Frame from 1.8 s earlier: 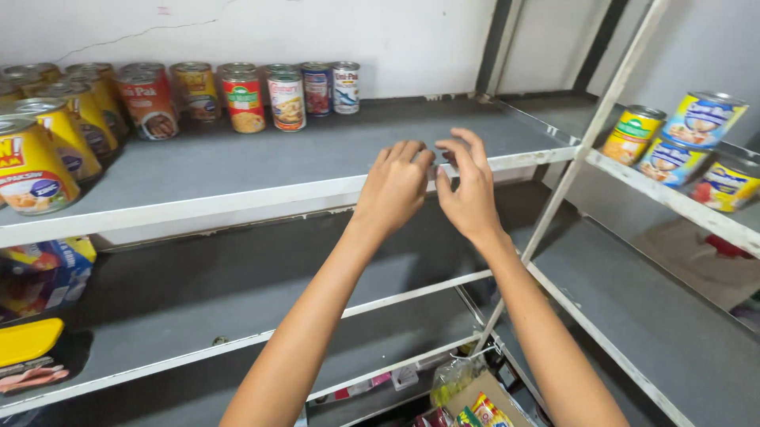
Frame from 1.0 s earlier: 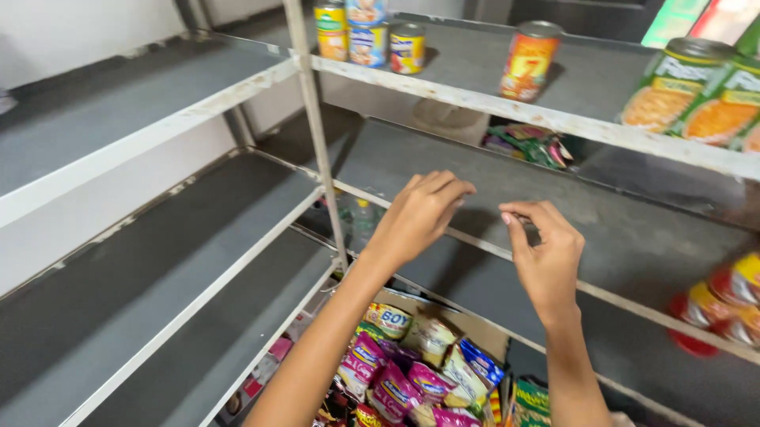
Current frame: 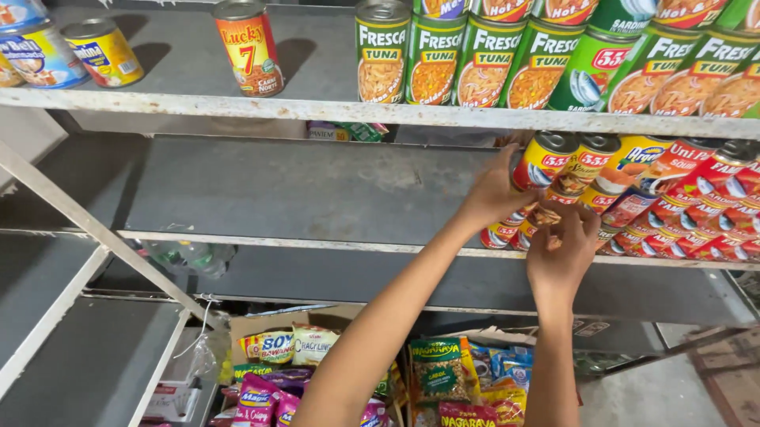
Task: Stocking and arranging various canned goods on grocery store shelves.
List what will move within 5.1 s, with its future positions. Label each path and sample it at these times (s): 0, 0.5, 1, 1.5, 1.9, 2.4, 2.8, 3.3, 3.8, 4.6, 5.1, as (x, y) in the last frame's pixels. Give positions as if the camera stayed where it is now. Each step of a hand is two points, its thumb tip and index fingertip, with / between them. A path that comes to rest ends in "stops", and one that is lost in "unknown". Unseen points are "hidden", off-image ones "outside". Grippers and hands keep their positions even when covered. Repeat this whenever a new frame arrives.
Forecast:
yellow and red 555 sardines can: (544, 160) (539, 158) (523, 166) (412, 213) (273, 259) outside outside hidden outside outside outside
left hand: (545, 193)/(518, 142) (555, 176)/(535, 131) (539, 184)/(521, 148) (420, 223)/(414, 175) (309, 260)/(289, 210) (87, 325)/(21, 281) outside outside outside outside outside
right hand: (548, 229)/(548, 201) (545, 224)/(547, 202) (534, 223)/(543, 195) (417, 222)/(432, 184) (302, 256)/(298, 232) (116, 329)/(109, 263) outside outside outside outside outside

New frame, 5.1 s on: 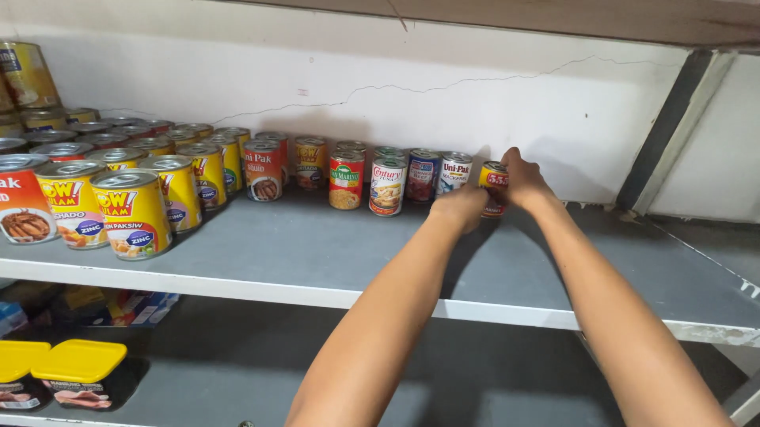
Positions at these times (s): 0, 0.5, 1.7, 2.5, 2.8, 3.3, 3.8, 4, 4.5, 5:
yellow and red 555 sardines can: (494, 189) (488, 182) hidden (479, 181) stops
left hand: (470, 214)/(478, 208) (475, 208)/(482, 197) (486, 186)/(494, 166) (573, 328)/(573, 260) outside unknown
right hand: (493, 190)/(508, 164) (493, 185)/(503, 160) (515, 174)/(522, 146) (568, 377)/(601, 311) outside unknown

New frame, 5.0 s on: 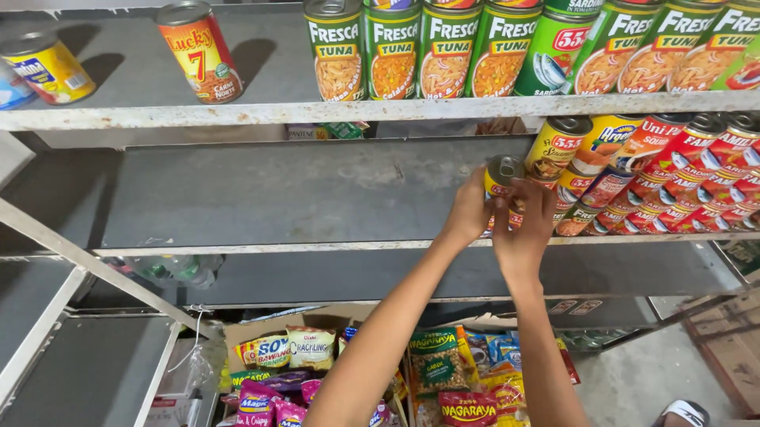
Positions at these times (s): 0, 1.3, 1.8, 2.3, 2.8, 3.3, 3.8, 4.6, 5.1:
yellow and red 555 sardines can: (503, 183) (199, 254) outside hidden hidden outside outside outside outside
left hand: (497, 197)/(493, 166) (198, 270)/(187, 251) outside unknown
right hand: (504, 203)/(515, 182) (217, 282)/(221, 237) outside unknown

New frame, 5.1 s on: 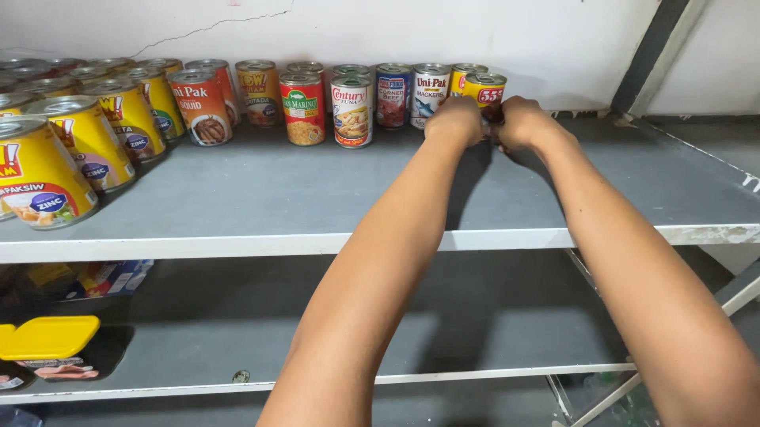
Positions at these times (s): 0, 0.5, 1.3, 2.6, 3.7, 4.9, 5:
yellow and red 555 sardines can: (483, 102) (484, 143) stops
left hand: (477, 133)/(469, 119) (438, 94)/(439, 100) (564, 255)/(565, 248) unknown
right hand: (486, 135)/(501, 137) (542, 130)/(551, 116) (671, 341)/(663, 295) unknown

